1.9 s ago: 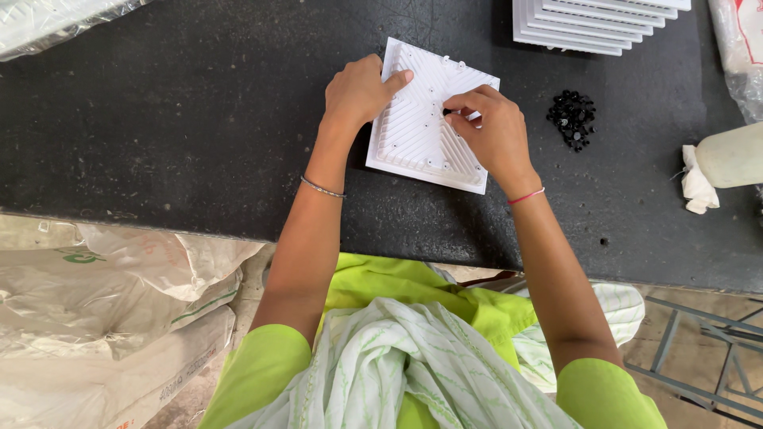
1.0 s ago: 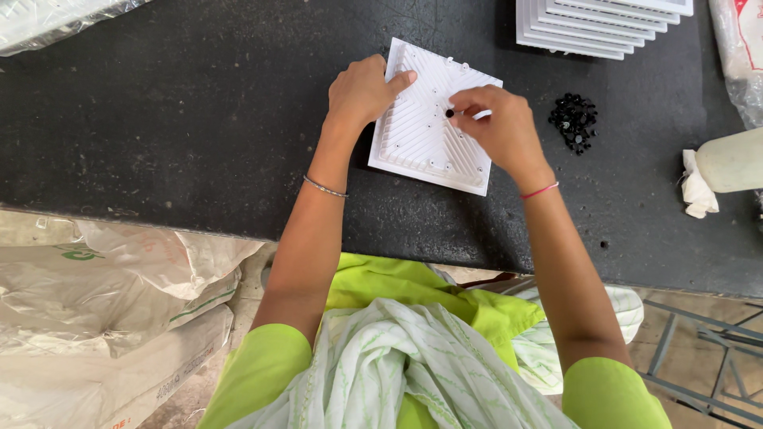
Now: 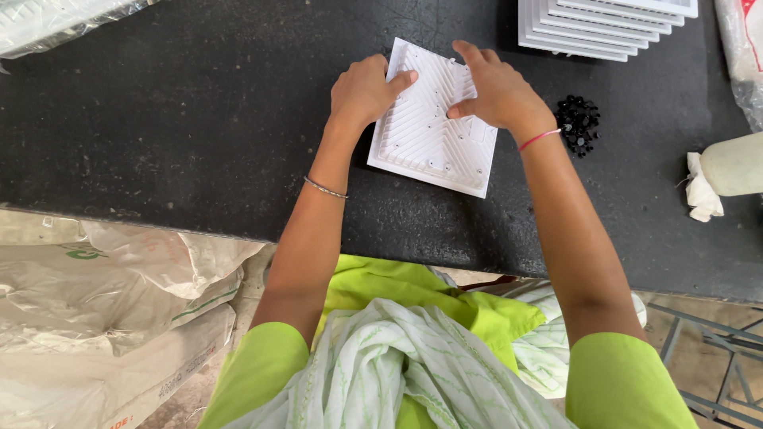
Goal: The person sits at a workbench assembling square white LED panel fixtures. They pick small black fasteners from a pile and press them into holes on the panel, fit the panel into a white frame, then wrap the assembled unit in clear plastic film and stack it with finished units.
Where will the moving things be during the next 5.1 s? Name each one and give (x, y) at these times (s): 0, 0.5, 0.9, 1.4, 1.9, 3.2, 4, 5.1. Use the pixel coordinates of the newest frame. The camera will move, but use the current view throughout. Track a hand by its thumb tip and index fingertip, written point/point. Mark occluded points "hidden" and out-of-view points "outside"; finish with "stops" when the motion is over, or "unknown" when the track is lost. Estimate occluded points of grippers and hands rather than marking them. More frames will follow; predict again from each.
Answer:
white square ribbed panel housing: (435, 118) (432, 116) (448, 106) outside outside outside stops
left hand: (415, 77)/(386, 85) (420, 85)/(391, 79) (414, 84)/(399, 66) (385, 24)/outside (370, 19)/outside (395, 37)/outside (415, 22)/outside outside/(14, 9)
right hand: (452, 122)/(458, 44) (460, 113)/(496, 32) (509, 136)/(501, 122) (606, 56)/(609, 39) outside (569, 38)/(567, 36) (543, 19)/(551, 1) (469, 196)/(461, 186)

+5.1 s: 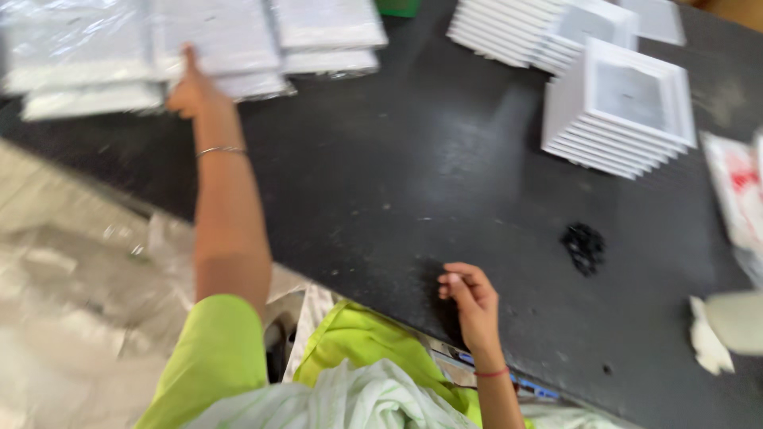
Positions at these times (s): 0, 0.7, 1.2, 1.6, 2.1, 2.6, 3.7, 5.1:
white square ribbed panel housing: (215, 33) (198, 31) (186, 60) (360, 195) (446, 264) (454, 241) (450, 246) (454, 254)
white square ribbed panel housing: hidden hidden hidden hidden (457, 263) (462, 243) (470, 272) (492, 302)
clear plastic bag: (215, 33) (198, 32) (179, 61) (365, 197) (455, 271) (464, 249) (470, 261) (479, 266)
left hand: (186, 30)/(178, 76) (173, 26)/(151, 55) (148, 41)/(91, 48) (335, 140)/(309, 105) (493, 217)/(483, 184) (457, 216)/(465, 204) (461, 233)/(473, 234) (461, 290)/(485, 279)
right hand: (454, 277)/(449, 267) (440, 286)/(433, 279) (445, 294)/(439, 286) (456, 297)/(452, 287) (461, 259)/(508, 198) (471, 238)/(486, 217) (487, 241)/(494, 234) (564, 250)/(576, 237)

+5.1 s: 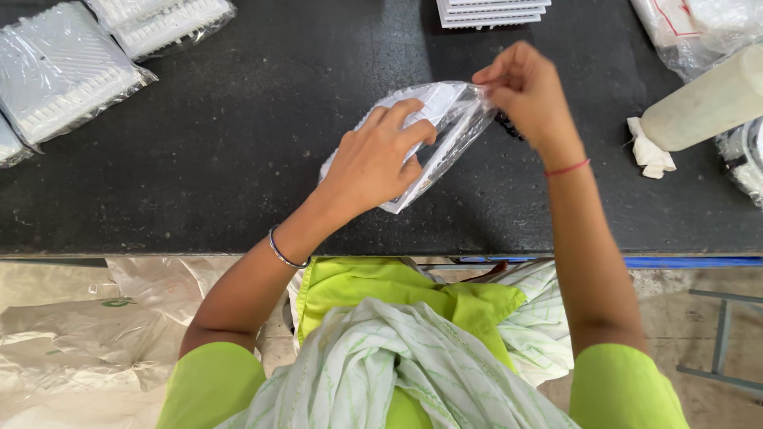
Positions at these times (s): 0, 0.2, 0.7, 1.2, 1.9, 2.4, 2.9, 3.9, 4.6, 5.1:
white square ribbed panel housing: (393, 133) (395, 137) (410, 165) (416, 157) (372, 119) (369, 120) (376, 127) (370, 122) (376, 133) (432, 117)
white square ribbed panel housing: (439, 158) (442, 165) (464, 196) (479, 188) (439, 136) (440, 136) (430, 158) hidden hidden hidden
clear plastic bag: (417, 133) (420, 140) (426, 166) (432, 158) (388, 122) (384, 123) (391, 129) (384, 134) (382, 135) (291, 126)
left hand: (411, 161)/(425, 142) (417, 160)/(437, 125) (452, 201)/(472, 162) (449, 205)/(475, 174) (415, 156)/(426, 130) (416, 155)/(414, 151) (418, 131)/(411, 126) (319, 80)/(304, 71) (308, 123)/(307, 125) (174, 117)/(177, 121)
right hand: (490, 92)/(493, 74) (485, 133)/(480, 123) (457, 212)/(461, 190) (493, 210)/(493, 207) (465, 142)/(464, 138) (462, 156)/(461, 142) (472, 158)/(465, 144) (459, 175)/(449, 177) (434, 136)/(435, 137) (487, 120)/(483, 123)

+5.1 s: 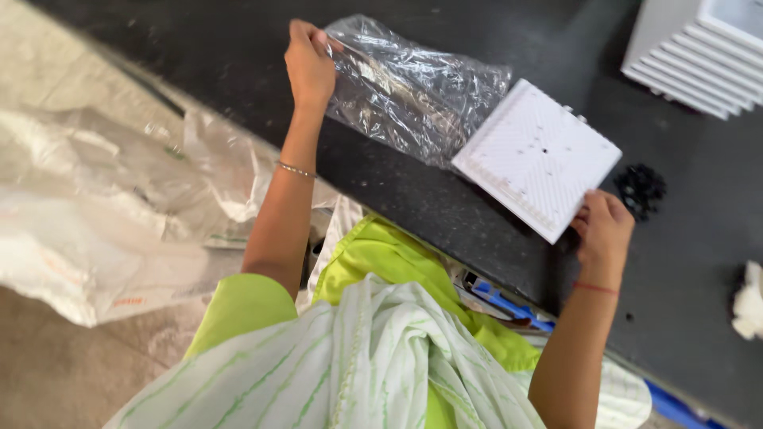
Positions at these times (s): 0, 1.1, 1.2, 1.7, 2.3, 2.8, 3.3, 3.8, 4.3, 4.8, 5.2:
white square ribbed panel housing: (539, 158) (529, 130) (511, 133) (462, 122) (458, 139) (447, 152) stops
left hand: (318, 31)/(318, 36) (232, 153)/(233, 158) (238, 166)/(236, 171) (236, 147)/(229, 149) (206, 140)/(193, 133) (182, 82)/(155, 64) (261, 91)/(243, 63) (255, 92)/(233, 58) (240, 98)/(220, 67) (237, 119)/(225, 103) (290, 239)/(281, 213)
right hand: (593, 193)/(586, 192) (576, 166)/(570, 165) (557, 167)/(550, 167) (505, 154)/(501, 155) (499, 173)/(496, 174) (516, 226)/(530, 223) (502, 227)/(517, 224) (488, 226)/(491, 222) (483, 232)/(486, 231) (505, 261)/(506, 259) (393, 316)/(402, 312)

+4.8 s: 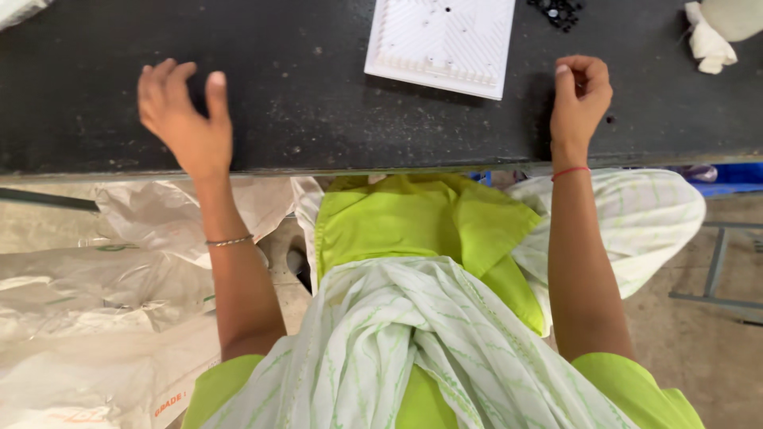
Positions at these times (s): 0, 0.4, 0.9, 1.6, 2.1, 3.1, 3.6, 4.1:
white square ribbed panel housing: (441, 36) (441, 36) (441, 36) (441, 36) (441, 36) (387, 24) (353, 18) (364, 20)
left hand: (213, 78)/(188, 68) (334, 197)/(310, 177) (337, 153)/(317, 135) (220, 127)/(216, 121) (319, 221)/(324, 215) outside outside outside
right hand: (565, 66)/(565, 64) (485, 195)/(491, 187) (470, 163)/(472, 154) (503, 110)/(486, 103) (499, 221)/(487, 219) (466, 1)/outside outside outside

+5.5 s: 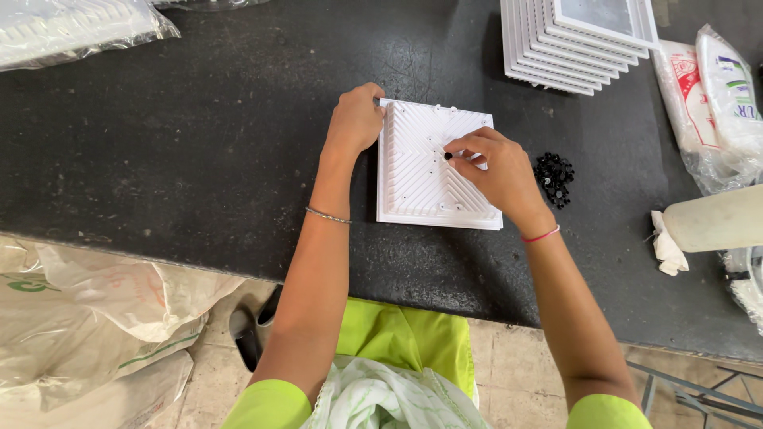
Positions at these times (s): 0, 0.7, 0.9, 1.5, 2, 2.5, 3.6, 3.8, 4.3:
white square ribbed panel housing: (438, 163) (435, 165) (435, 164) (438, 167) (459, 167) (502, 82) (371, 72) (356, 66) (362, 75)
white square ribbed panel housing: (436, 224) (432, 224) (431, 213) (429, 177) stops
small black plug: (448, 155) (440, 158) (441, 159) (443, 161) (470, 161) (482, 87) (372, 69) (358, 66) (370, 79)
left hand: (382, 110)/(379, 94) (375, 107)/(371, 91) (372, 104)/(367, 88) (382, 107)/(380, 106) (413, 118)/(408, 130) (393, 59)/(413, 45) (273, 53)/(312, 22) (256, 51)/(286, 14) (267, 52)/(305, 21)
right hand: (453, 162)/(449, 147) (446, 163)/(436, 98) (445, 163)/(435, 96) (494, 143)/(510, 118) (532, 177)/(509, 179) (547, 129)/(575, 79) (457, 155)/(447, 117) (446, 159)/(440, 131) (415, 161)/(404, 142)

